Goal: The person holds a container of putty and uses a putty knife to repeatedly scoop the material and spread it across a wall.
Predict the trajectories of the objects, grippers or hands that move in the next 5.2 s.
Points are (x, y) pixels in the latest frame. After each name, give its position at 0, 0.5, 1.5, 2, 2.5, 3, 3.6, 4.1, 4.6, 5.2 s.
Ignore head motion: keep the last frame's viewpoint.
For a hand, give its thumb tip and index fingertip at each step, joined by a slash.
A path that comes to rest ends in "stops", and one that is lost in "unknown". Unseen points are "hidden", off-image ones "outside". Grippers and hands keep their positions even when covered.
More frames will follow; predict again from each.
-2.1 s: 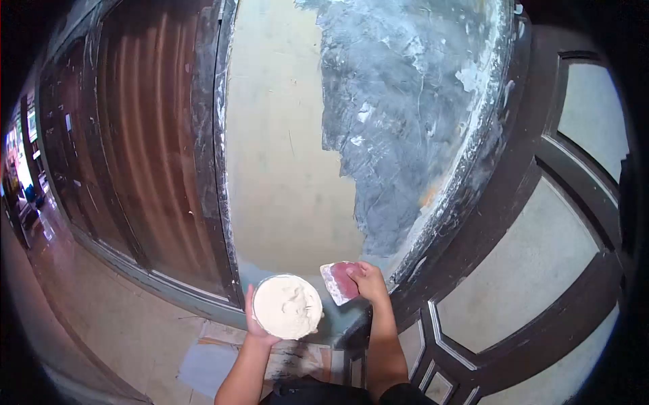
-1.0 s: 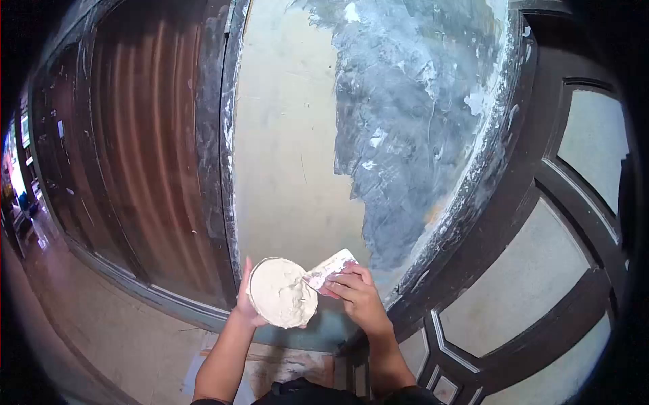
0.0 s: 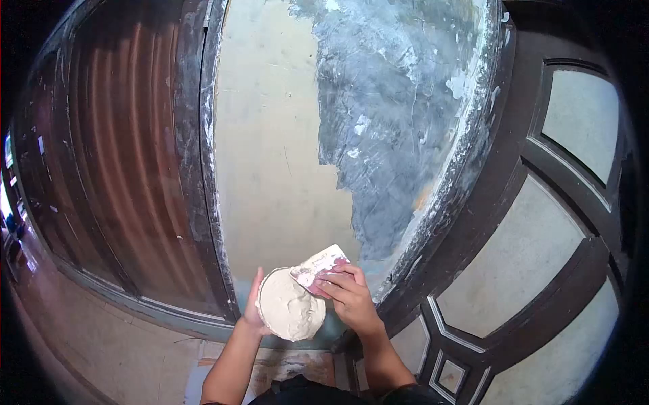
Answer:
round container of putty: (291, 304) (284, 306) (257, 309) (253, 308) (251, 305) (248, 305) (255, 281) (262, 285) (270, 277) (289, 256)
red putty knife: (321, 269) (316, 272) (347, 151) (340, 140) (338, 148) (341, 131) (305, 237) (307, 248) (307, 241) (360, 154)
left hand: (257, 267)/(302, 271) (244, 277)/(289, 273) (215, 291)/(254, 280) (214, 292)/(250, 283) (213, 289)/(254, 281) (207, 289)/(252, 278) (198, 258)/(260, 243) (205, 258)/(263, 244) (210, 251)/(271, 236) (234, 239)/(292, 221)
right hand: (330, 291)/(316, 283) (328, 288)/(318, 280) (338, 150)/(356, 135) (332, 138)/(346, 122) (329, 147)/(342, 130) (330, 130)/(346, 115) (325, 265)/(310, 259) (325, 282)/(309, 272) (331, 262)/(313, 252) (354, 152)/(364, 133)

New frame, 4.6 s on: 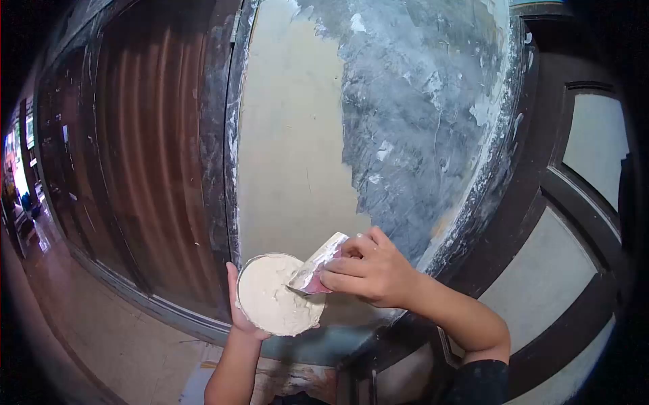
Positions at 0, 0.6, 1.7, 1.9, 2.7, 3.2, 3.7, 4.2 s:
round container of putty: (281, 295) (302, 276) (280, 263) (273, 262) (273, 252) (286, 243) (297, 247) (298, 244)
red putty knife: (319, 265) (381, 180) (364, 177) (370, 167) (356, 170) (348, 206) (341, 213) (361, 178)
left hand: (225, 263)/(286, 256) (250, 254)/(308, 242) (229, 243)/(283, 230) (223, 243)/(277, 231) (218, 230)/(275, 217) (232, 216)/(291, 205) (242, 218)/(298, 207) (247, 215)/(306, 208)
right hand: (341, 287)/(324, 277) (374, 178)/(386, 159) (358, 176)/(369, 162) (365, 158)/(380, 147) (372, 166)/(372, 155) (356, 239)/(344, 229) (350, 243)/(339, 234) (374, 194)/(368, 183)

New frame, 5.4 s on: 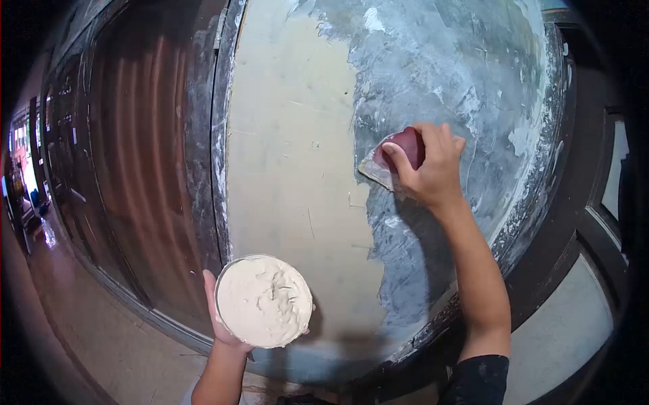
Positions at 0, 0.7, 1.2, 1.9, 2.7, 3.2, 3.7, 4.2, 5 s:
round container of putty: (264, 301) (252, 309) (248, 317) (253, 310) (283, 314) (282, 312) (265, 309) (255, 310) (254, 317)
red putty knife: (393, 160) (393, 155) (366, 206) (345, 269) (350, 303) (405, 227) (378, 239) (387, 226) (381, 254)
left hand: (208, 269)/(280, 266) (191, 285)/(255, 271) (184, 292)/(252, 275) (189, 277)/(256, 265) (220, 278)/(282, 270) (224, 278)/(294, 273) (206, 280)/(274, 270) (193, 283)/(265, 271) (194, 291)/(258, 277)
right hand: (386, 152)/(405, 137) (384, 146)/(407, 132) (360, 194)/(379, 176) (362, 296)/(345, 289) (368, 338)/(351, 324) (410, 222)/(418, 207) (377, 234)/(389, 220) (381, 220)/(395, 209) (377, 250)/(390, 237)

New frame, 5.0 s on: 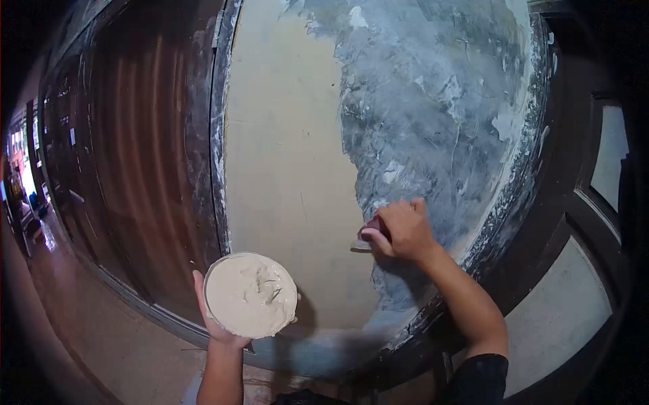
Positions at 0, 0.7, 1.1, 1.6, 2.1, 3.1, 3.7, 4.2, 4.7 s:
round container of putty: (250, 296) (249, 299) (249, 301) (248, 301) (250, 296) (235, 311) (225, 303) (226, 286) (232, 281)
red putty knife: (371, 235) (369, 232) (363, 231) (359, 211) (317, 240) (274, 284) (375, 145) (367, 137) (371, 104)
right hand: (366, 231)/(379, 218) (367, 220)/(382, 212) (360, 218)/(375, 208) (350, 210)/(366, 195) (343, 260)/(316, 258) (293, 315)/(275, 307) (370, 131)/(390, 117) (358, 127)/(376, 107) (360, 100)/(381, 85)

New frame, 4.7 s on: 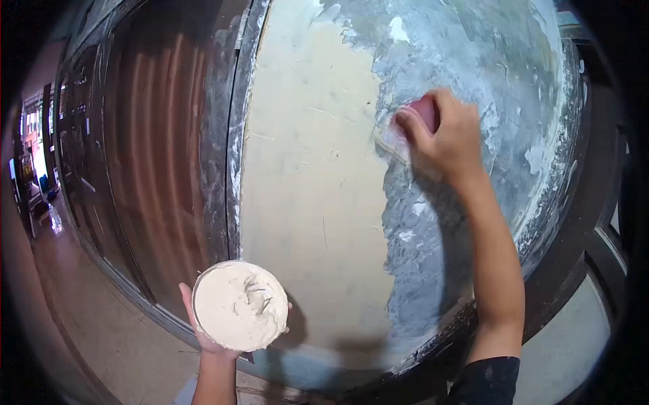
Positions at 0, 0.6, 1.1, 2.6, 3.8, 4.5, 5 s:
round container of putty: (240, 306) (239, 309) (250, 301) (267, 314) (247, 293) (241, 309) (240, 307)
red putty knife: (408, 128) (389, 171) (356, 230) (398, 192) (416, 110) (438, 80) (326, 272)
left hand: (182, 284)/(245, 270) (176, 285)/(243, 267) (182, 272)/(251, 257) (196, 277)/(275, 266) (184, 264)/(257, 252) (176, 276)/(250, 266) (173, 264)/(245, 258)
right hand: (396, 122)/(419, 108) (378, 164)/(400, 142) (390, 252)/(368, 249) (420, 192)/(417, 169) (406, 88)/(433, 77) (443, 62)/(463, 68) (332, 322)/(307, 307)

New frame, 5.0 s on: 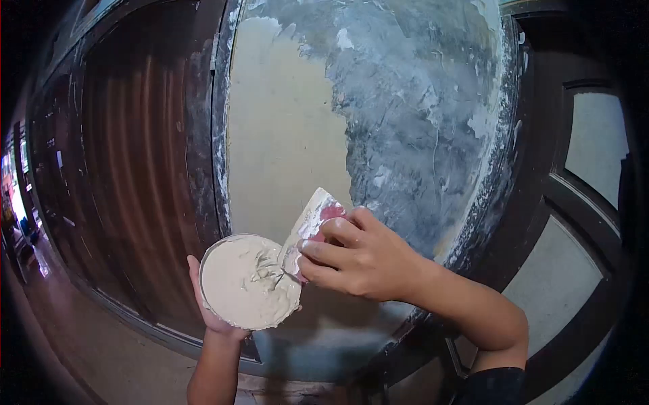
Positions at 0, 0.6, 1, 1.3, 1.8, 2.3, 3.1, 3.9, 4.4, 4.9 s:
round container of putty: (250, 282) (254, 298) (257, 301) (261, 298) (253, 286) (244, 273) (243, 268) (237, 276) (233, 285) (254, 287)
red putty knife: (314, 233) (315, 245) (310, 244) (326, 232) (388, 135) (364, 83) (370, 74) (347, 99) (383, 68) (308, 229)
left hand: (187, 258)/(248, 240) (191, 271)/(246, 253) (198, 270)/(255, 256) (206, 267)/(266, 259) (198, 263)/(257, 249) (185, 258)/(246, 236) (187, 254)/(241, 234) (180, 261)/(233, 237) (175, 272)/(227, 247) (193, 266)/(248, 246)
right hand: (327, 272)/(306, 262) (326, 290)/(306, 278) (320, 282)/(302, 275) (347, 238)/(337, 231) (379, 125)/(402, 110) (350, 73)/(370, 59) (352, 64)/(376, 51) (334, 84)/(358, 65) (374, 41)/(398, 44) (327, 269)/(311, 258)

